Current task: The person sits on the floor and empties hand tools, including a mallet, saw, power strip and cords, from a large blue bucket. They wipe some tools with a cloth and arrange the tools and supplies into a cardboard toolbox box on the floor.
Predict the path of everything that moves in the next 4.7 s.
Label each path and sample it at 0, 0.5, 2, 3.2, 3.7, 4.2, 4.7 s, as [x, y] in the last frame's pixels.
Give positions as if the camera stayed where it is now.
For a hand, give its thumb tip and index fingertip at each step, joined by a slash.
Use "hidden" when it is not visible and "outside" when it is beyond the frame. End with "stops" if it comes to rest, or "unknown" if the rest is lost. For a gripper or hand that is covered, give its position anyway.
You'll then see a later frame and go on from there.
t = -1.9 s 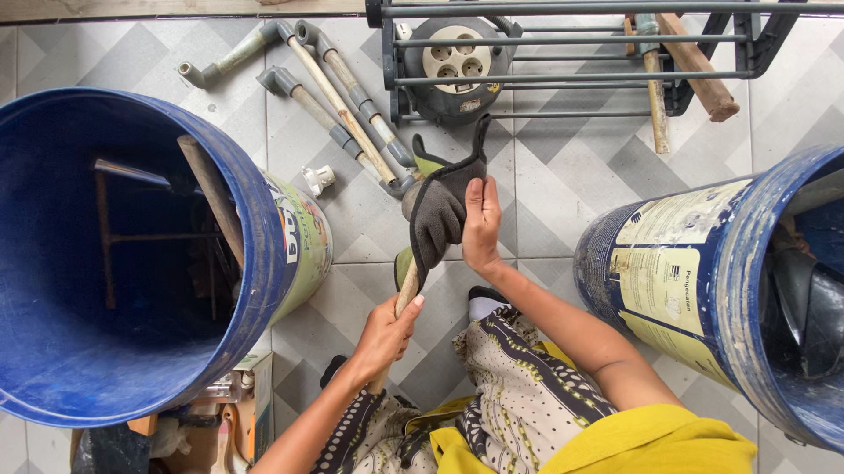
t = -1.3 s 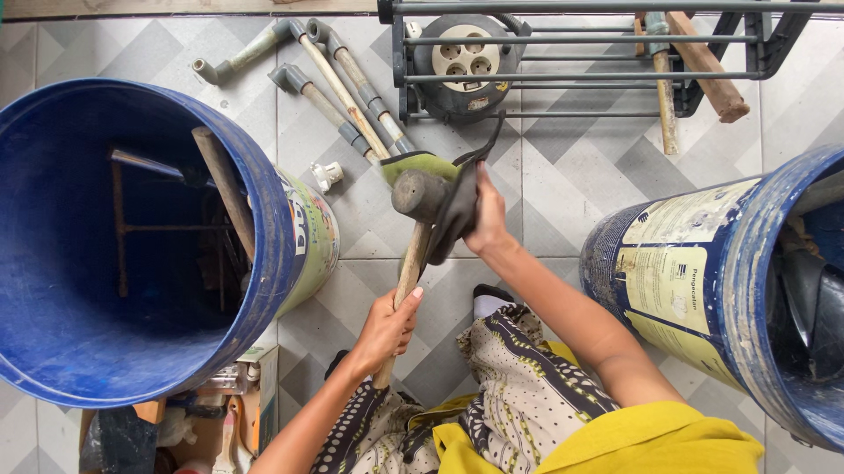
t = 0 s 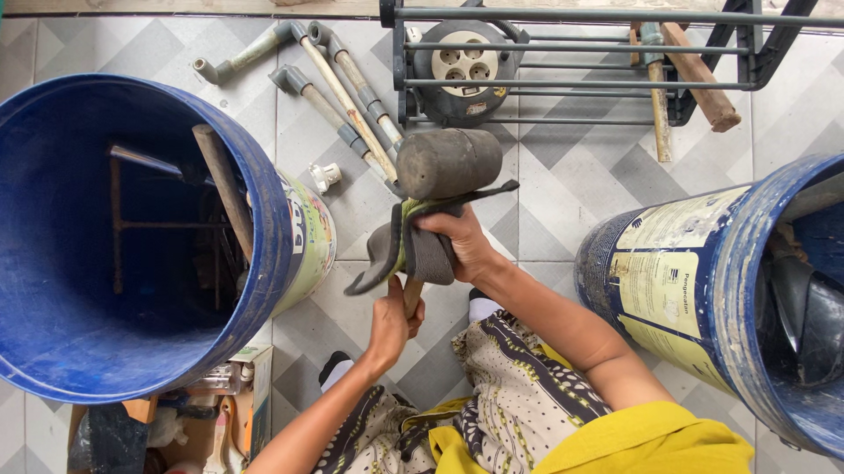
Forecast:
rubber mallet with wooden handle: [439, 191] [449, 171] [423, 259] [443, 245] [446, 257] [470, 273] outside
gray and green cloth: [411, 245] [420, 257] [510, 174] [482, 242] [488, 231] [467, 247] [484, 260]
left hand: [388, 282]/[414, 320] [405, 282]/[416, 285] [399, 300]/[373, 268] [407, 306]/[388, 269] [416, 292]/[386, 242] [447, 282]/[445, 255] outside
right hand: [422, 221]/[414, 207] [411, 243]/[403, 228] [500, 172]/[508, 164] [514, 191]/[493, 180] [450, 268]/[455, 254] [448, 295]/[456, 264] [455, 205]/[462, 193]

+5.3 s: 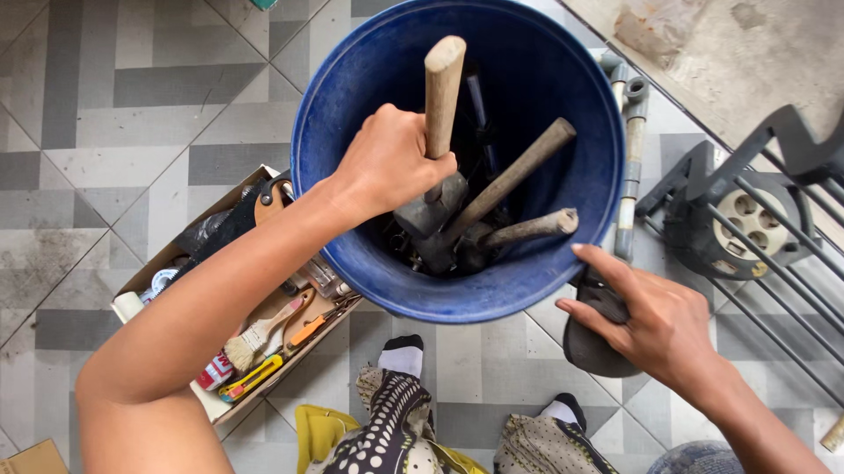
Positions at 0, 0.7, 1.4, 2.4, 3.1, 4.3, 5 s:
rubber mallet with wooden handle: [437, 158] [458, 175] [427, 125] [370, 130] [437, 132] [450, 116] [552, 100]
gray and green cloth: [600, 329] [529, 178] [605, 155] [582, 104] [590, 115] outside [770, 392]
rusty T-shaped metal wrench: [432, 113] [432, 113] [460, 108] hidden [507, 204] [522, 147] [522, 147]
left hand: [446, 161]/[434, 160] [435, 184]/[435, 178] [423, 140]/[415, 127] [356, 90]/[357, 97] [432, 153]/[425, 140] [455, 139]/[436, 116] [600, 352]/[608, 311]
right hand: [565, 307]/[584, 243] [563, 330]/[583, 277] [511, 140]/[473, 124] [478, 144]/[463, 139] [496, 160]/[479, 157] [713, 295]/[739, 255] [720, 365]/[734, 373]

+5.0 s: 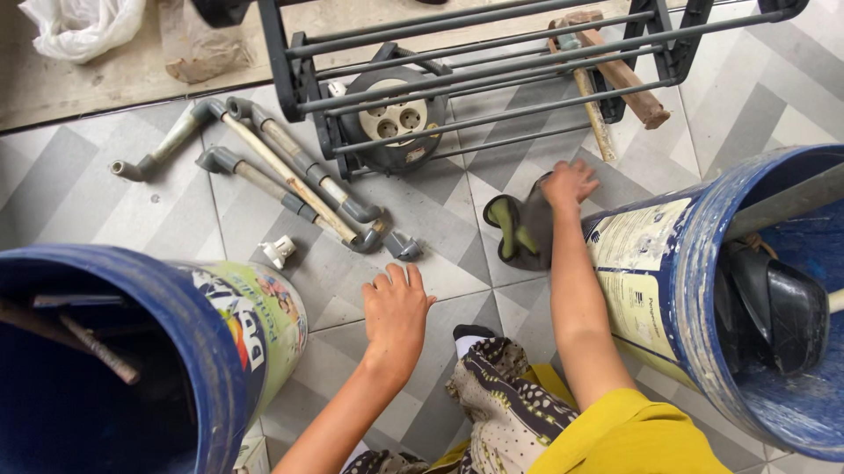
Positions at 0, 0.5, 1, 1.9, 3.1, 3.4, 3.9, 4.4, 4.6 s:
gray and green cloth: [524, 226] [545, 223] stops
small hammer with light wooden handle: [584, 90] [590, 76] [566, 70] [375, 254] [330, 185] stops
left hand: [432, 302]/[406, 270] [431, 313]/[407, 283] [437, 315]/[415, 284] [437, 308]/[413, 286] [422, 295]/[410, 271] [430, 289]/[420, 268] [414, 249]/[409, 236] [407, 225]/[388, 181] [410, 229]/[393, 184]
right hand: [547, 173]/[560, 167] [593, 147]/[627, 128] [571, 134]/[585, 138] [459, 288]/[469, 283] [580, 139]/[605, 113] [630, 125]/[677, 93] [601, 146]/[628, 139] [610, 140]/[606, 146] [624, 141]/[613, 143]

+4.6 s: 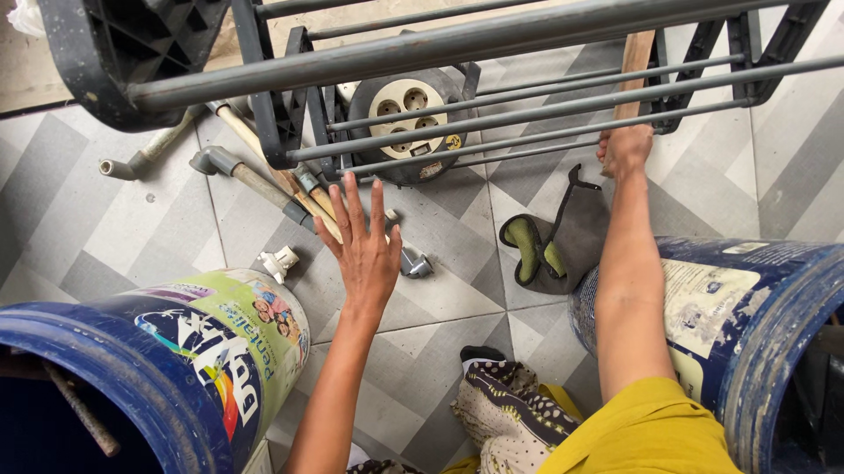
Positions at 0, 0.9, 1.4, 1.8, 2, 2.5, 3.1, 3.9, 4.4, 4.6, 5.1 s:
gray and green cloth: [554, 241] [554, 241] [554, 241] [554, 241] [554, 241] [549, 219] [402, 289] [410, 305] [435, 362] [366, 361] outside
rusty sledgehammer with thick wooden handle: [633, 76] [541, 157] [462, 269] [372, 296] [351, 331] [343, 385] [354, 393] [349, 357] [377, 347] [361, 343] outside
left hand: [397, 228]/[378, 183] [416, 248]/[415, 227] [483, 262]/[457, 231] [426, 270]/[412, 258] [404, 277]/[395, 264] [372, 371]/[367, 355] [368, 395]/[355, 380] [340, 372]/[322, 361] [393, 364]/[388, 358] [400, 353]/[397, 351] [420, 356]/[409, 330]
right hand: [620, 123]/[608, 126] [512, 198]/[514, 194] [463, 283]/[466, 281] [413, 329]/[414, 315] [451, 305]/[436, 282] [561, 189]/[573, 188] [450, 207]/[440, 194] [429, 252]/[412, 229] [443, 283]/[410, 260] [394, 305]/[378, 273] [405, 375]/[380, 314]

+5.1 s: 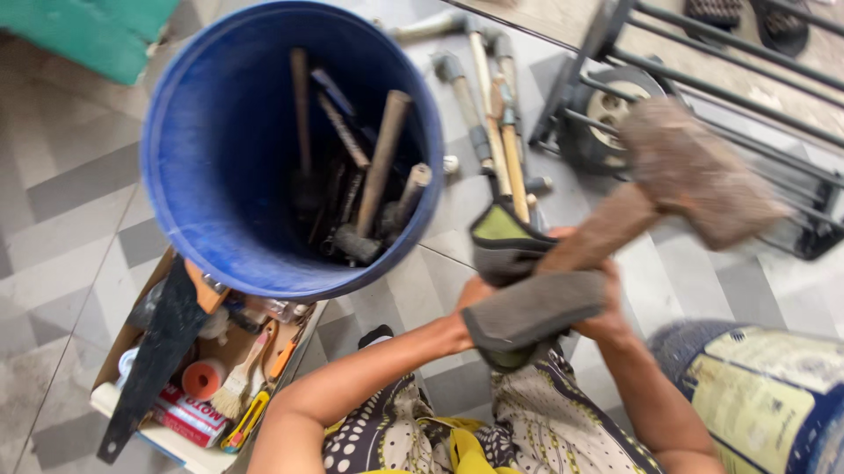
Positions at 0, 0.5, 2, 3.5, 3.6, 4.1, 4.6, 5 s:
gray and green cloth: [525, 292] [574, 204] [335, 89] [325, 93] [306, 82] [445, 23] [581, 206] [561, 226]
blue Dulux bucket with green label: [293, 149] [293, 149] [293, 149] [293, 149] [293, 149] [293, 149] [370, 132] [373, 128]
rusty sledgehammer with thick wooden handle: [620, 217] [555, 98] [320, 100] [305, 103] [283, 96] [247, 120] stops
left hand: [539, 308]/[536, 289] [271, 201]/[329, 145] [237, 159]/[225, 141] [239, 163]/[236, 154] [239, 164]/[236, 155] [167, 195]/[157, 185] [265, 220]/[204, 209] [282, 238]/[225, 199]
right hand: [546, 293]/[556, 241] [530, 189]/[593, 131] [328, 160]/[314, 139] [321, 162]/[312, 154] [303, 159]/[296, 146] [441, 32]/outside [542, 149]/[524, 116] [530, 152]/[534, 115]

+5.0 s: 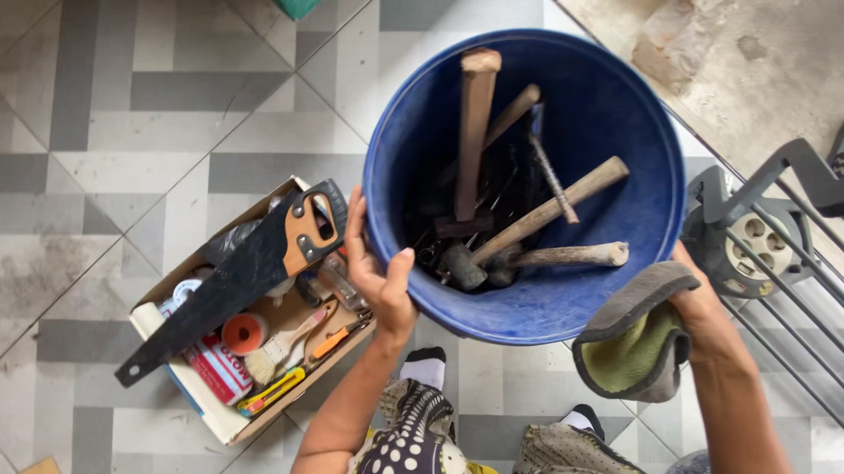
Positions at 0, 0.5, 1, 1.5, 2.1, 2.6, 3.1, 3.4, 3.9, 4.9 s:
gray and green cloth: [636, 336] [621, 327] [572, 316] [515, 296] [428, 223] [468, 135] [508, 160] [593, 332] [675, 388] [675, 388]
blue Dulux bucket with green label: [524, 187] [518, 172] [499, 150] [458, 124] [381, 68] [332, 13] outside outside [452, 33] [452, 33]
round extension cord reel: [752, 250] [752, 250] [752, 250] [752, 250] [752, 250] [752, 250] [752, 250] [752, 250] [752, 250] [693, 325]
left hand: [406, 255]/[364, 195] [382, 238]/[351, 173] [363, 186]/[345, 119] [320, 165]/[297, 96] [223, 45]/outside [202, 4]/outside outside outside [555, 159]/[568, 146] [527, 261]/[524, 250]
right hand: [647, 267]/[645, 228] [646, 269]/[651, 276] [608, 268]/[607, 267] [549, 250]/[551, 233] [448, 194]/[483, 153] [370, 115]/[456, 92] [412, 121]/[452, 56] [553, 326]/[549, 306] [639, 243]/[617, 249] [601, 337]/[588, 334]

